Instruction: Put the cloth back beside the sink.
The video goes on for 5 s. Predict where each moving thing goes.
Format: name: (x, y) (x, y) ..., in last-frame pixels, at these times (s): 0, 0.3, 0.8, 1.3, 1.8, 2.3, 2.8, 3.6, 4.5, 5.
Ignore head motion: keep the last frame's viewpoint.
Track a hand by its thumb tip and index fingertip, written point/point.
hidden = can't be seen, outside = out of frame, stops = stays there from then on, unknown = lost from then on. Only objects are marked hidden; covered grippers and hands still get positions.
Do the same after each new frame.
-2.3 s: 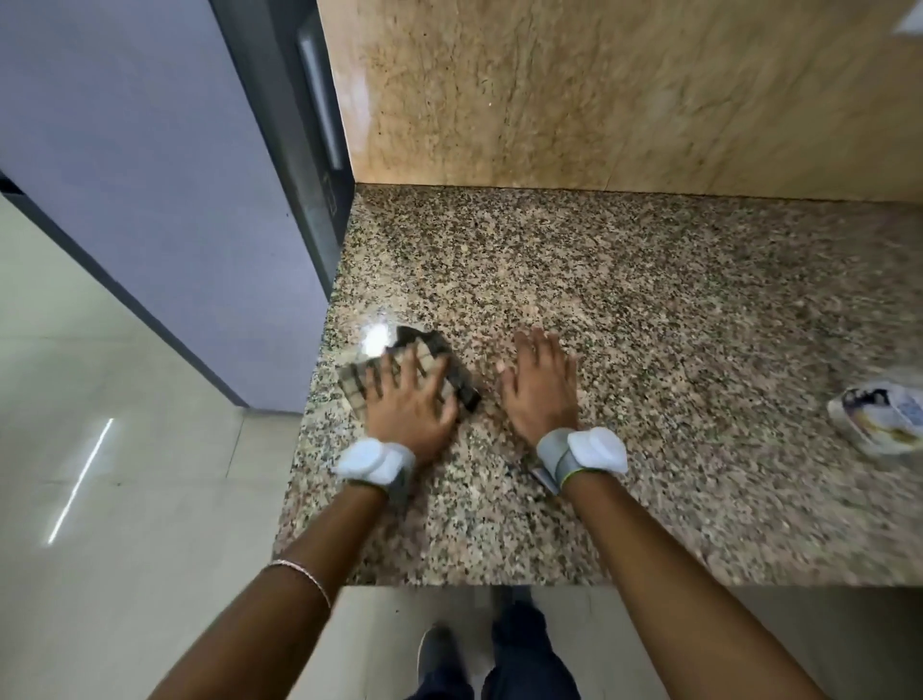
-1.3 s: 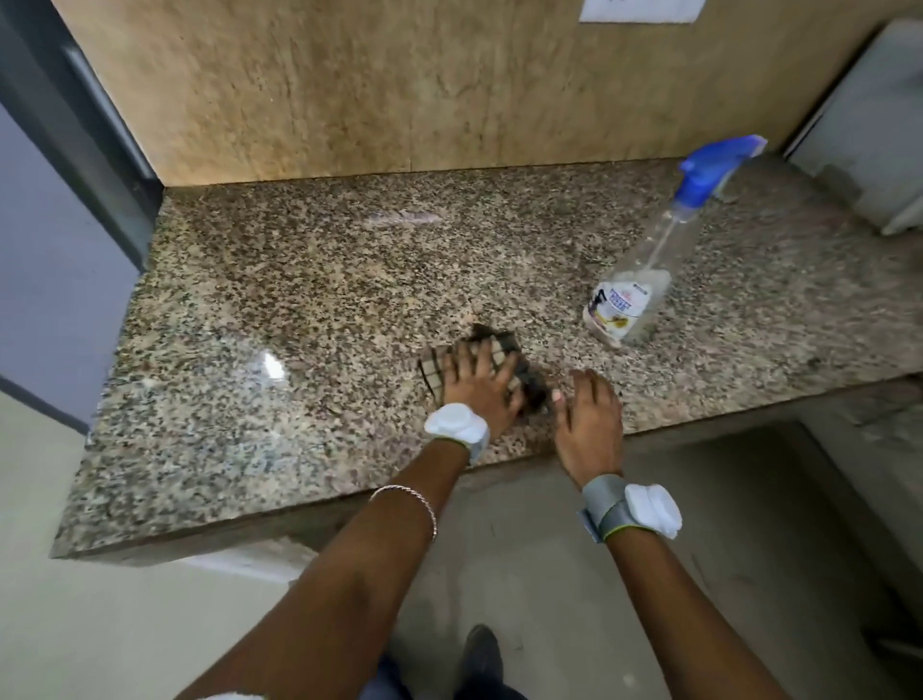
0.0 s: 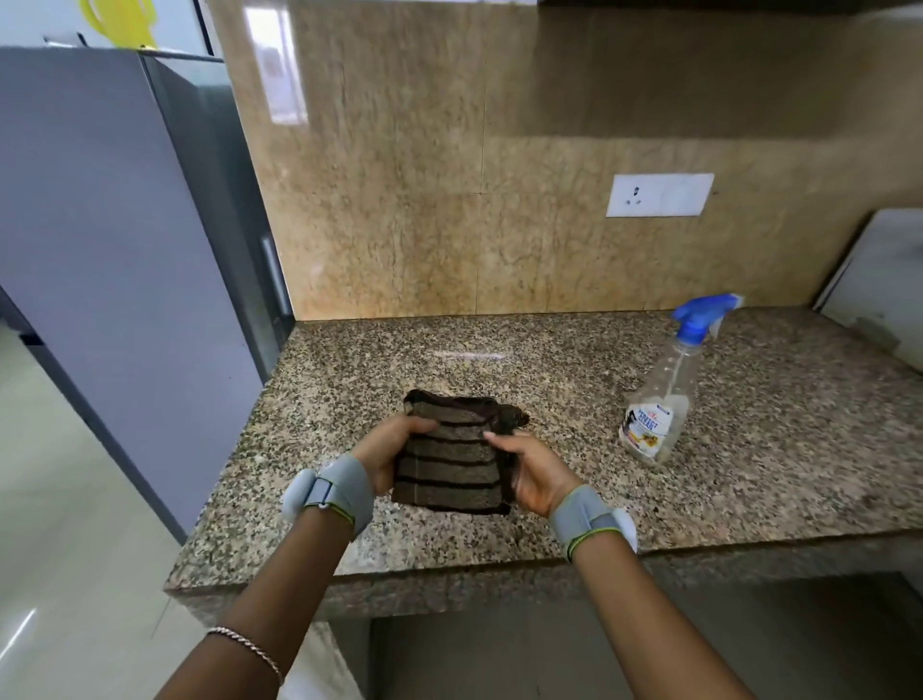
brown checkered cloth: (456, 453) (464, 431) (466, 426) (461, 417) (517, 453) (835, 591) outside hidden hidden hidden
left hand: (435, 432)/(449, 438) (427, 428)/(441, 412) (420, 390)/(432, 395) (442, 406)/(431, 394) (495, 407)/(499, 394) (828, 575)/(887, 555) outside unknown
right hand: (484, 436)/(471, 434) (490, 445)/(488, 427) (499, 396)/(495, 410) (475, 425)/(488, 393) (516, 443)/(525, 423) (862, 591)/(884, 579) outside unknown

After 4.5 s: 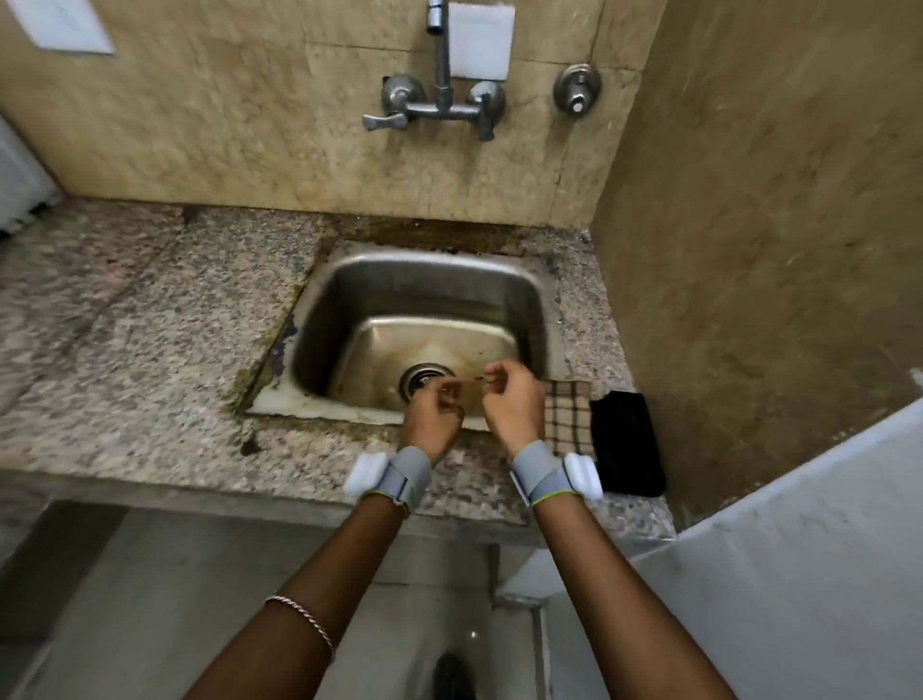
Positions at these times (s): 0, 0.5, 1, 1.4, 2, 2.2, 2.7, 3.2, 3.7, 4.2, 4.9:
clear spray bottle with blue trigger: hidden hidden hidden hidden hidden outside outside (312, 429) (664, 371) (669, 381) (631, 399)
left hand: (449, 417)/(461, 390) outside outside unknown
right hand: (493, 395)/(482, 376) (45, 543)/(12, 540) outside outside unknown

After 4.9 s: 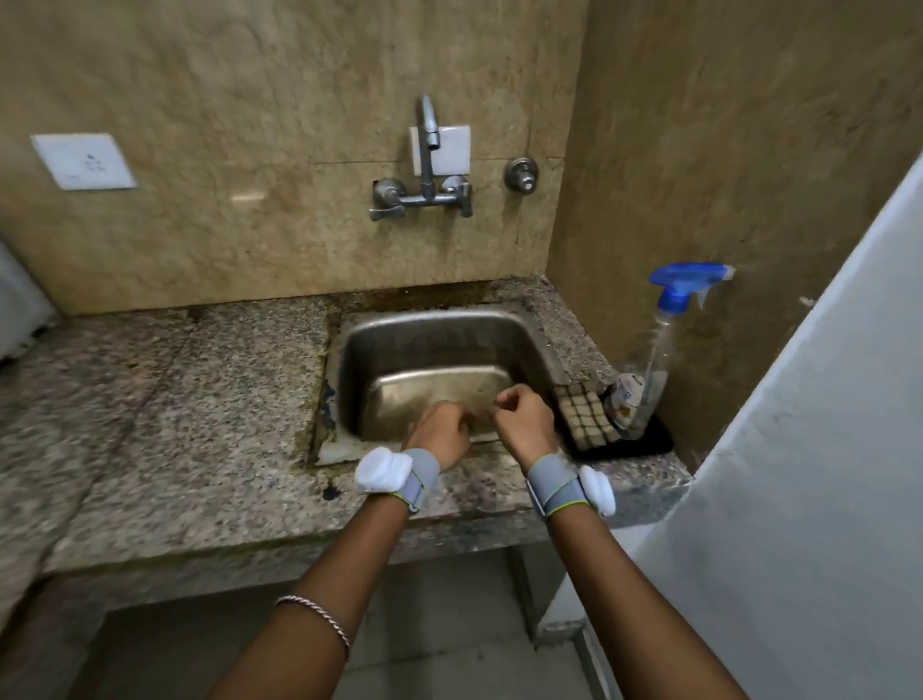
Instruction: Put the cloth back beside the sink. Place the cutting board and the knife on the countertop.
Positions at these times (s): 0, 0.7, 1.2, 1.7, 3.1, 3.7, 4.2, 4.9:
left hand: (450, 425)/(471, 413) (32, 391)/(61, 375) outside outside outside unknown
right hand: (489, 412)/(486, 403) (81, 356)/(66, 355) outside outside outside outside outside outside

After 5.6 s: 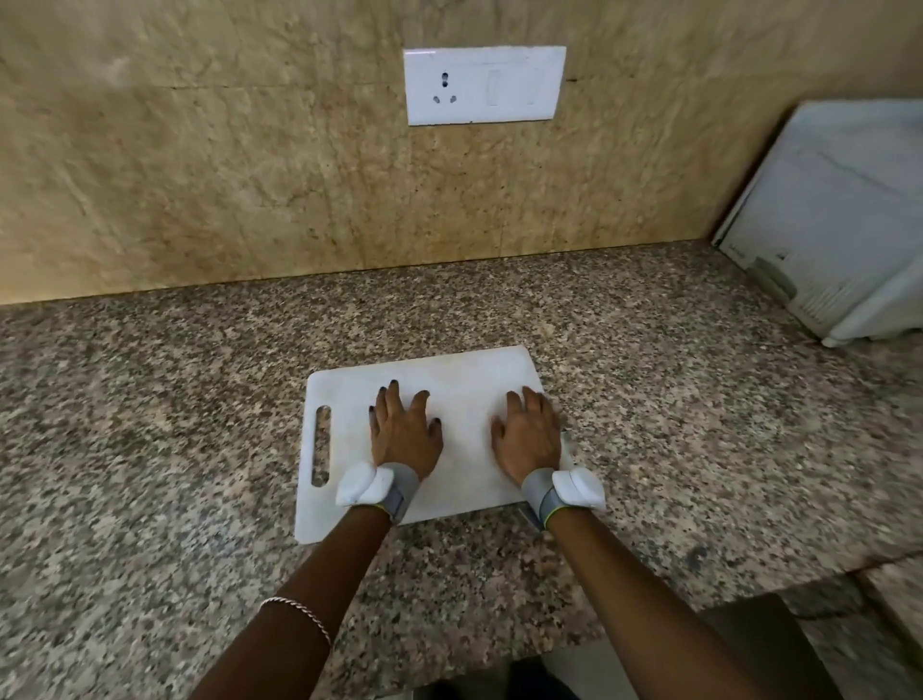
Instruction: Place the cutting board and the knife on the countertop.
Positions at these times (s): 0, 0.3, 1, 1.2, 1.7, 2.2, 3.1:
black-handled kitchen knife: outside outside outside outside outside (668, 295) (575, 402)
left hand: (443, 410)/(430, 383) (586, 346)/(581, 334) (880, 228)/(858, 213) (866, 229)/(847, 215) (828, 259)/(808, 247) (626, 337)/(610, 318) (532, 437)/(521, 412)
right hand: (504, 412)/(517, 388) (637, 358)/(644, 337) outside outside outside (688, 362)/(698, 322) (600, 489)/(607, 440)

